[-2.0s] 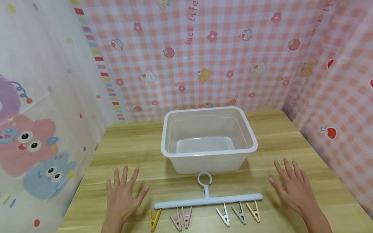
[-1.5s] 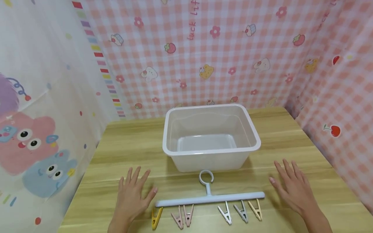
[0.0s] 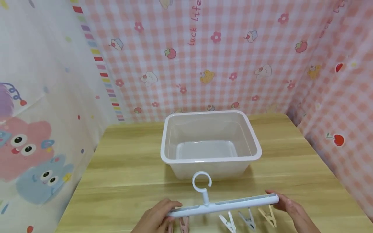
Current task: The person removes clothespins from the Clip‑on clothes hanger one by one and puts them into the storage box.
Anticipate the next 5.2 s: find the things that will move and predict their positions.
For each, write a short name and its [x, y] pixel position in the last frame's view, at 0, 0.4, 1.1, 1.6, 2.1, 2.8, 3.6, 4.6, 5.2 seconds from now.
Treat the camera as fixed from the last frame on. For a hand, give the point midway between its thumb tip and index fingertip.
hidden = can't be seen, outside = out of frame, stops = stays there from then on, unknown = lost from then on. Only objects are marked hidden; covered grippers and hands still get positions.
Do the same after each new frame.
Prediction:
light blue clip hanger: [217, 206] [218, 203] [210, 193] [202, 188] stops
beige clothespin: [269, 217] [268, 205] [262, 191] [254, 185] [256, 182] [260, 180] [256, 185] [258, 181] [259, 182]
gray clothespin: [248, 220] [251, 211] [243, 201] [234, 195] stops
white clothespin: [228, 223] [232, 215] [225, 208] [216, 202] stops
left hand: [179, 206] [187, 206] [183, 206] [169, 200] stops
right hand: [270, 188] [259, 187] [252, 186] [245, 184] [246, 181] [251, 177] [250, 182] stops

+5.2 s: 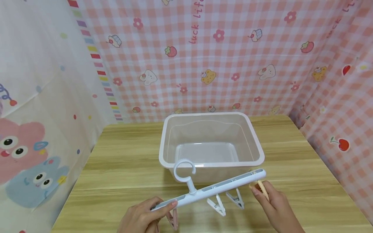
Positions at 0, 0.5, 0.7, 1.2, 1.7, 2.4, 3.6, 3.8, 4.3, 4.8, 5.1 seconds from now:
light blue clip hanger: [204, 193] [204, 194] [204, 193] [204, 193] [205, 194] [194, 189] [198, 189] [197, 190] [194, 187] [197, 185] [198, 186]
beige clothespin: [261, 188] [260, 191] [260, 190] [263, 188] [270, 181] [280, 172] [234, 123] [236, 133] [231, 153] stops
gray clothespin: [236, 199] [238, 201] [238, 201] [237, 200] [243, 204] [226, 194] [227, 194] [226, 195] [224, 192] [229, 191] [229, 191]
white clothespin: [217, 206] [219, 207] [219, 207] [218, 206] [218, 213] [206, 204] [209, 203] [208, 204] [206, 201] [210, 200] [210, 201]
right hand: [249, 188] [250, 192] [250, 191] [250, 186] [258, 179] [264, 169] [231, 127] [229, 123] [247, 117] [258, 150] [247, 160]

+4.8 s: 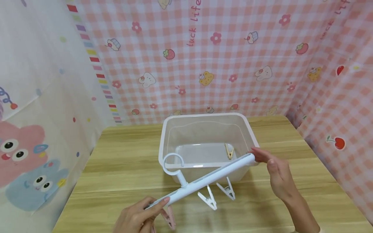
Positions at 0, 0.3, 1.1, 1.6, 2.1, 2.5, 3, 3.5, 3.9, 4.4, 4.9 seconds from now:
gray clothespin: [227, 190] [228, 190] [230, 188] [233, 188] [235, 184] [237, 185] [236, 187] [237, 187] [237, 184] [237, 187] [238, 186]
right hand: [255, 149] [245, 159] [220, 188] [221, 188] [226, 182] [226, 184] [226, 190] [225, 187] [228, 181] [224, 186] [227, 188]

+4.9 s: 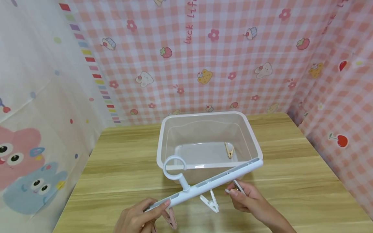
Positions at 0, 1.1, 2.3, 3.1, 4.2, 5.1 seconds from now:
light blue clip hanger: [199, 188] [200, 184] [196, 182] [198, 182] [197, 177] [199, 169]
gray clothespin: [237, 188] [237, 176] [266, 140] [235, 123] [223, 151] [223, 151]
white clothespin: [211, 203] [212, 200] [206, 196] [208, 196] [206, 190] [210, 182]
left hand: [163, 203] [166, 199] [160, 197] [162, 198] [167, 192] [166, 184]
right hand: [226, 190] [234, 174] [258, 143] [233, 129] [239, 134] [224, 165]

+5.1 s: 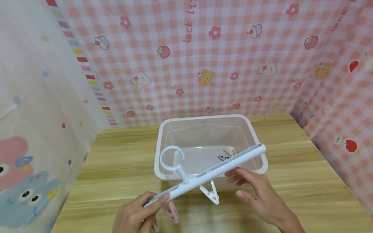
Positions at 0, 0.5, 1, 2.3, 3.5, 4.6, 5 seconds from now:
white clothespin: [211, 194] [214, 195] [213, 193] [216, 193] [219, 191] stops
left hand: [163, 196] [163, 198] [163, 200] [161, 200] [160, 202] stops
right hand: [226, 176] [209, 186] [204, 191] [202, 193] [208, 188] [205, 196] [206, 193]

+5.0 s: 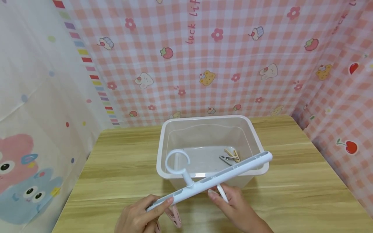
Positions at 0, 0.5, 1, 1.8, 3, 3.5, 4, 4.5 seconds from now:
light blue clip hanger: [204, 184] [203, 184] [203, 185] [206, 186] [203, 185] [203, 184] [196, 182] [175, 177]
white clothespin: [221, 192] [221, 190] [221, 190] [221, 195] [222, 189] [224, 187] [229, 187] [253, 166]
left hand: [163, 202] [163, 201] [164, 201] [163, 204] [164, 202] [162, 202] [157, 199] [143, 201]
right hand: [208, 192] [212, 188] [213, 188] [209, 197] [219, 185] [219, 184] [221, 185] [240, 165]

